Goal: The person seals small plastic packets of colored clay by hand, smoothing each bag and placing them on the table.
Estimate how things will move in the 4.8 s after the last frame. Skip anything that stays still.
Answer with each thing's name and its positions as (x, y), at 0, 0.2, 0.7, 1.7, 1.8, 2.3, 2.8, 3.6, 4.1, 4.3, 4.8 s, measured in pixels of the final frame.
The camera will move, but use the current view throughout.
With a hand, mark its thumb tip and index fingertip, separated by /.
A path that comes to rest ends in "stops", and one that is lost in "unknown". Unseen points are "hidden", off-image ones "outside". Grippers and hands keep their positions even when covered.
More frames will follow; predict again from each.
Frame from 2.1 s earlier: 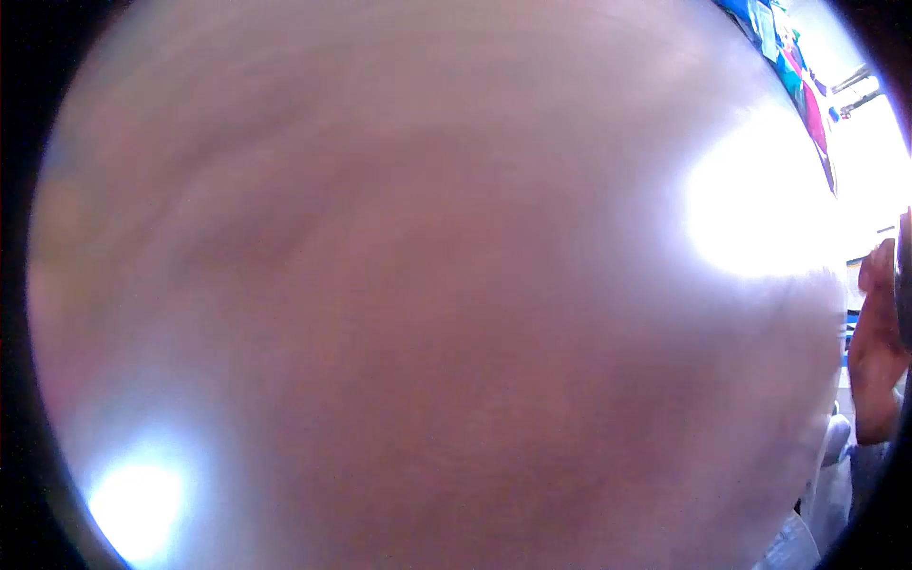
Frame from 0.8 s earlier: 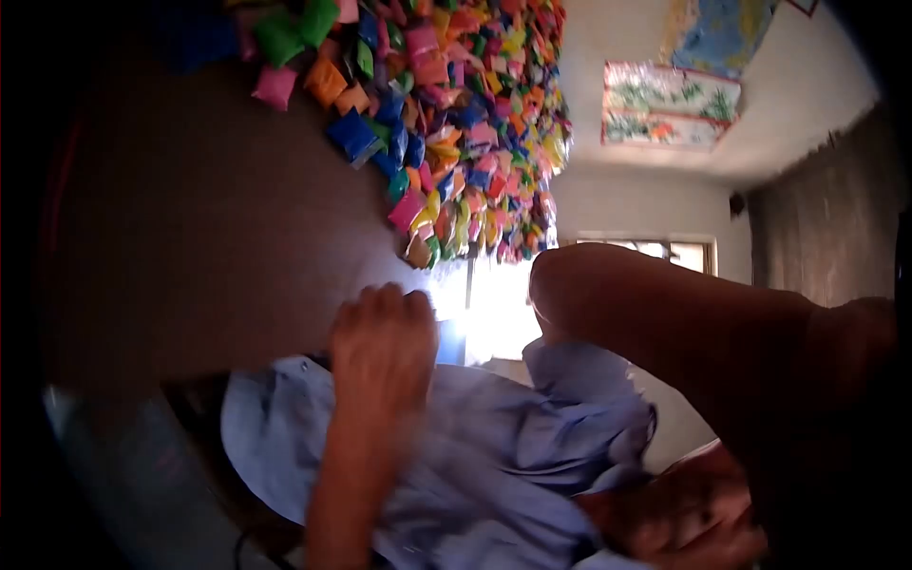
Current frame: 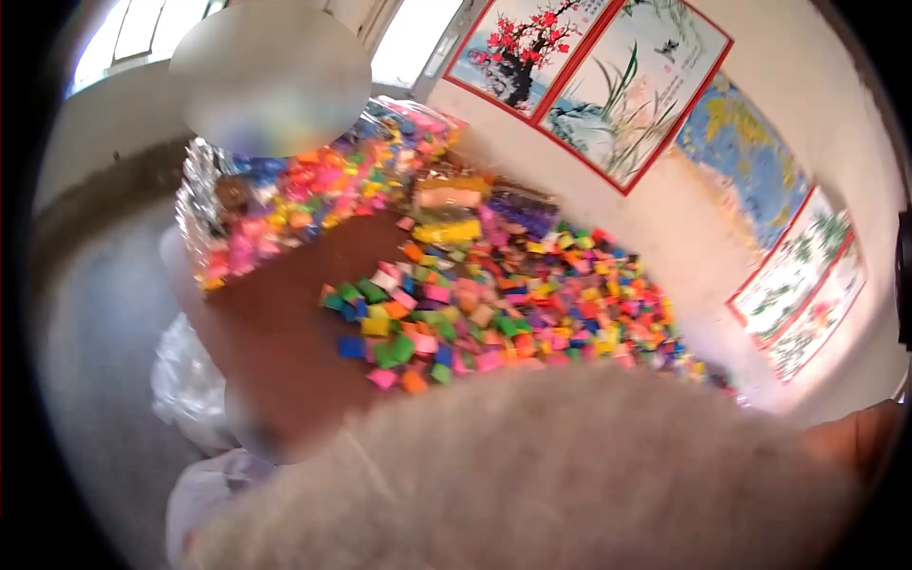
green clay packet: (402, 348) (402, 348) (402, 348) (413, 364) (411, 394) (394, 429) (396, 432) (405, 427) (408, 423) (405, 421) (398, 426)
left hand: (504, 511)/(511, 498) (470, 506)/(470, 496) (431, 510)/(423, 506) (414, 373)/(407, 362) (410, 397)/(404, 389) (397, 415)/(398, 414) (399, 419)/(399, 418) (402, 420)/(394, 421) (406, 426)/(396, 427) (400, 426)/(391, 426) (400, 419)/(398, 420)
right hand: (600, 447)/(592, 415) (642, 448)/(636, 414) (667, 516)/(683, 484) (414, 426)/(415, 420) (414, 422)/(415, 416) (404, 424)/(406, 422) (412, 422)/(412, 423) (420, 420)/(418, 422) (422, 422)/(420, 423) (418, 422)/(418, 420) (409, 423)/(410, 421)

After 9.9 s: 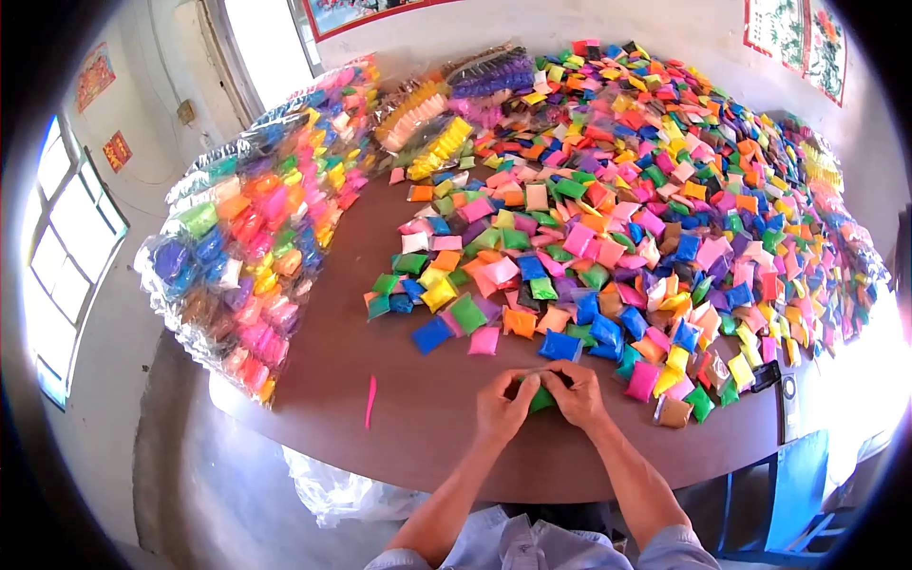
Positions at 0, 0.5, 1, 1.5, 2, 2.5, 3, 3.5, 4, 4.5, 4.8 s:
green clay packet: (540, 393) (541, 389) (541, 382) (539, 380) (539, 374) (536, 382) (535, 392) (533, 395) (538, 390) stops

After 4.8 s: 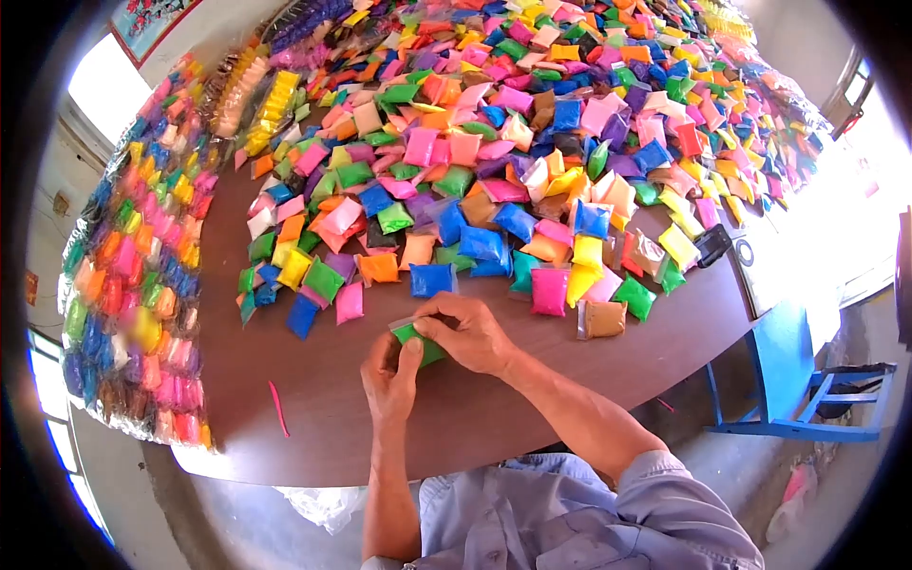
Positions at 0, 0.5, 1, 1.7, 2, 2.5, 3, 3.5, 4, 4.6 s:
left hand: (414, 339)/(416, 339) (414, 342)/(413, 341) (400, 338)/(404, 341) (412, 343)/(414, 341) (408, 343)/(408, 344) (415, 347)/(411, 346) (400, 330)/(400, 332) stops

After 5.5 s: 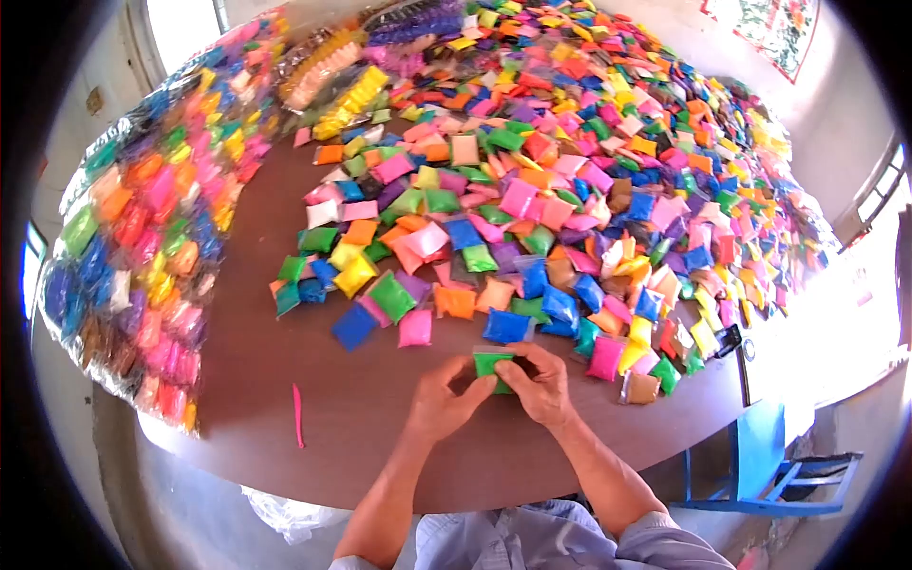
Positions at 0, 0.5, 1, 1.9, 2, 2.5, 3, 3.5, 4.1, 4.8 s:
green clay packet: (494, 370) (484, 359) (483, 354) (480, 372) (482, 372) (485, 381) (484, 385) (485, 385) (488, 383) (495, 363)

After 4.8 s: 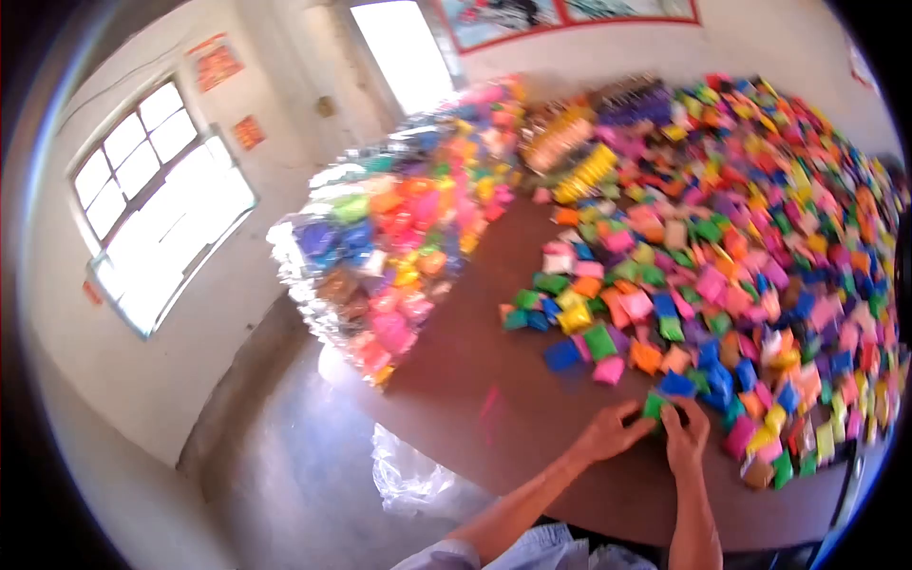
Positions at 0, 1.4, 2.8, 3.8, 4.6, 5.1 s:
green clay packet: (657, 409) (644, 425) (646, 425) (647, 424) (654, 412) (655, 411)

